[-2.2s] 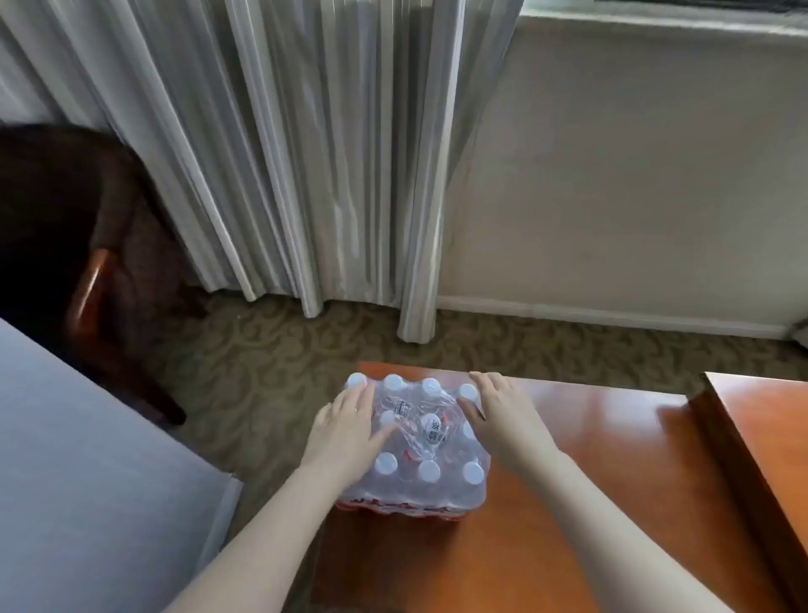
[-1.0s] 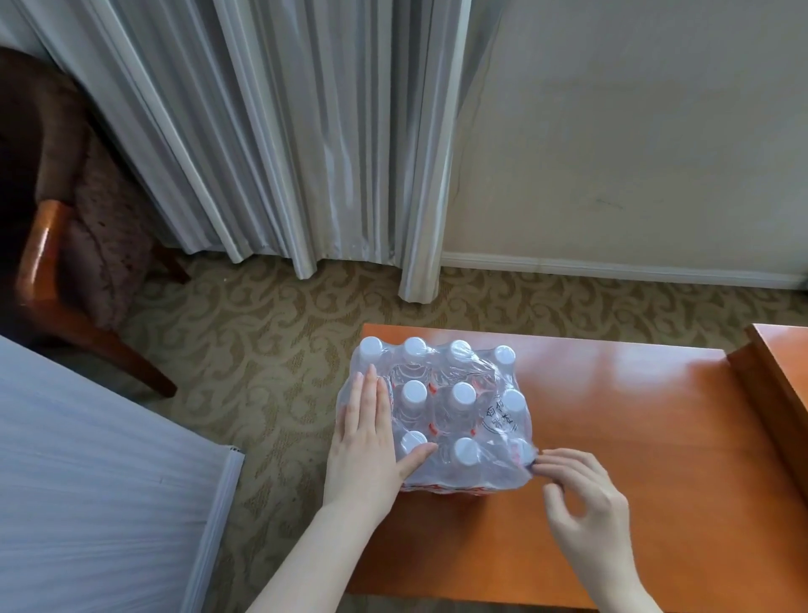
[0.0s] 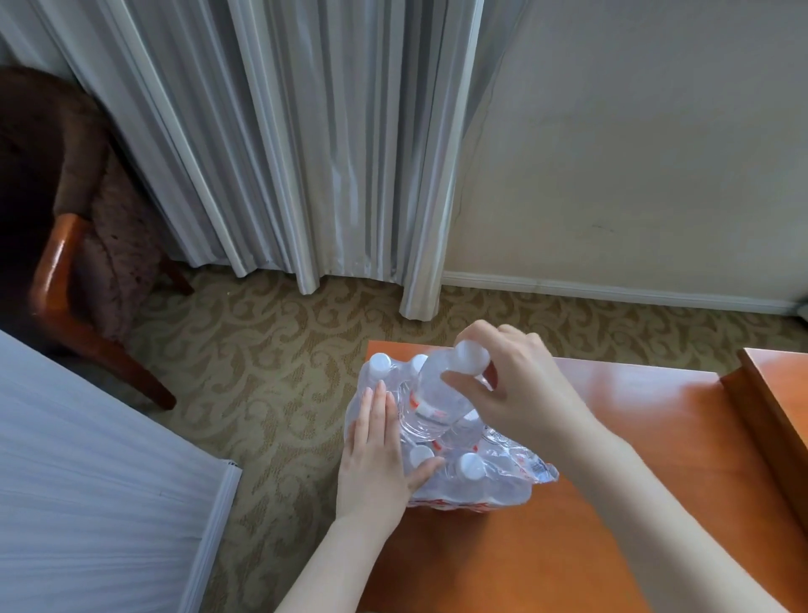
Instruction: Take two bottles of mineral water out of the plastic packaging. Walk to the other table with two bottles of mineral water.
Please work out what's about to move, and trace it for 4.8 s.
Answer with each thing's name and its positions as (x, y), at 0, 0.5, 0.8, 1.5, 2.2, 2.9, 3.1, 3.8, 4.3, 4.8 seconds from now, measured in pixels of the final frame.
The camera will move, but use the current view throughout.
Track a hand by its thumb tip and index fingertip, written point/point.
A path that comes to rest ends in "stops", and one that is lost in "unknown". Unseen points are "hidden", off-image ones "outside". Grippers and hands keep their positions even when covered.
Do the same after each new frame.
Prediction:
clear water bottle with white cap: (441, 394) (488, 396) (448, 441) (367, 401) (425, 340) hidden hidden hidden hidden hidden
clear water bottle with white cap: (466, 430) (462, 429) (460, 428) (456, 426) (594, 335) hidden hidden hidden hidden hidden
left hand: (440, 455)/(385, 387) (530, 425)/(481, 320) (497, 400)/(484, 365) (413, 352)/(393, 336) (477, 258)/(455, 258) unknown
right hand: (441, 372)/(461, 355) (473, 359)/(503, 348) (420, 383)/(449, 352) (456, 423)/(467, 414) (624, 234)/(618, 252) unknown

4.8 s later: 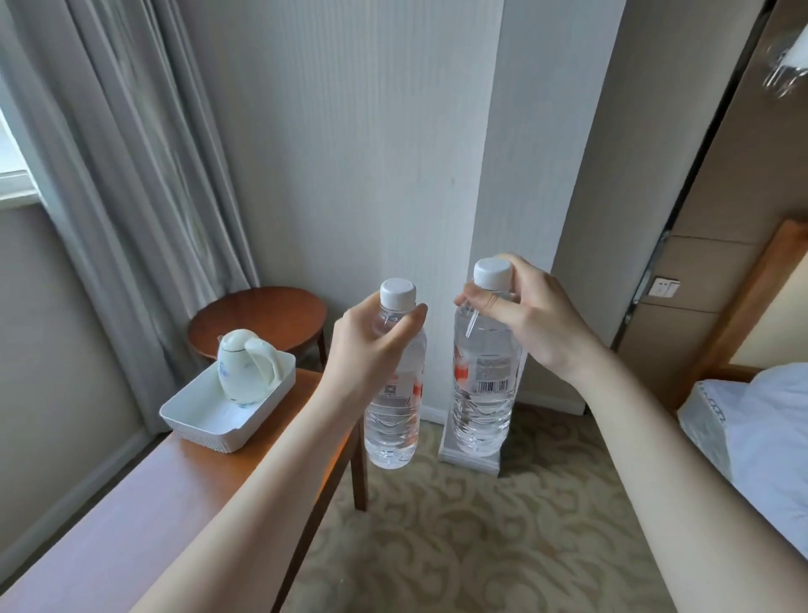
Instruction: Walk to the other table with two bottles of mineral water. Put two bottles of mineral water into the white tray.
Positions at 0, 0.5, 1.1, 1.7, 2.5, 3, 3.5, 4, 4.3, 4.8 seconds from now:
clear water bottle with white cap: (394, 380) (327, 313) (274, 355) (274, 395) (278, 404) (274, 402) (266, 386) (191, 350) (178, 370) (178, 382)
clear water bottle with white cap: (485, 364) (379, 292) (302, 337) (292, 375) (294, 386) (292, 385) (283, 369) (208, 331) (194, 351) (195, 364)
left hand: (421, 304)/(410, 322) (335, 271)/(327, 287) (281, 329)/(277, 328) (278, 382)/(264, 380) (285, 396)/(269, 395) (288, 395)/(261, 398) (285, 391)/(256, 390) (190, 333)/(172, 338) (170, 350)/(154, 355) (171, 363)/(154, 371)
right hand: (461, 278)/(475, 286) (358, 255)/(369, 259) (287, 332)/(287, 326) (290, 380)/(282, 372) (296, 391)/(285, 385) (299, 391)/(287, 381) (274, 370)/(270, 369) (192, 327)/(192, 319) (178, 346)/(178, 338) (178, 364)/(181, 353)

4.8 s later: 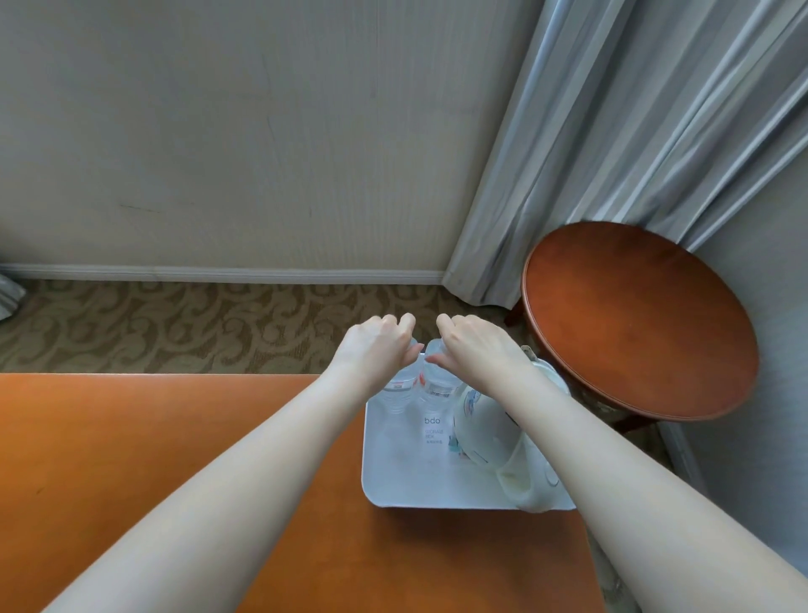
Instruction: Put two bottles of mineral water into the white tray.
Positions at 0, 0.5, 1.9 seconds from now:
left hand: (421, 338)/(397, 327) (401, 346)/(400, 327) (416, 344)/(390, 332)
right hand: (424, 351)/(447, 334) (445, 354)/(446, 338) (434, 355)/(451, 322)

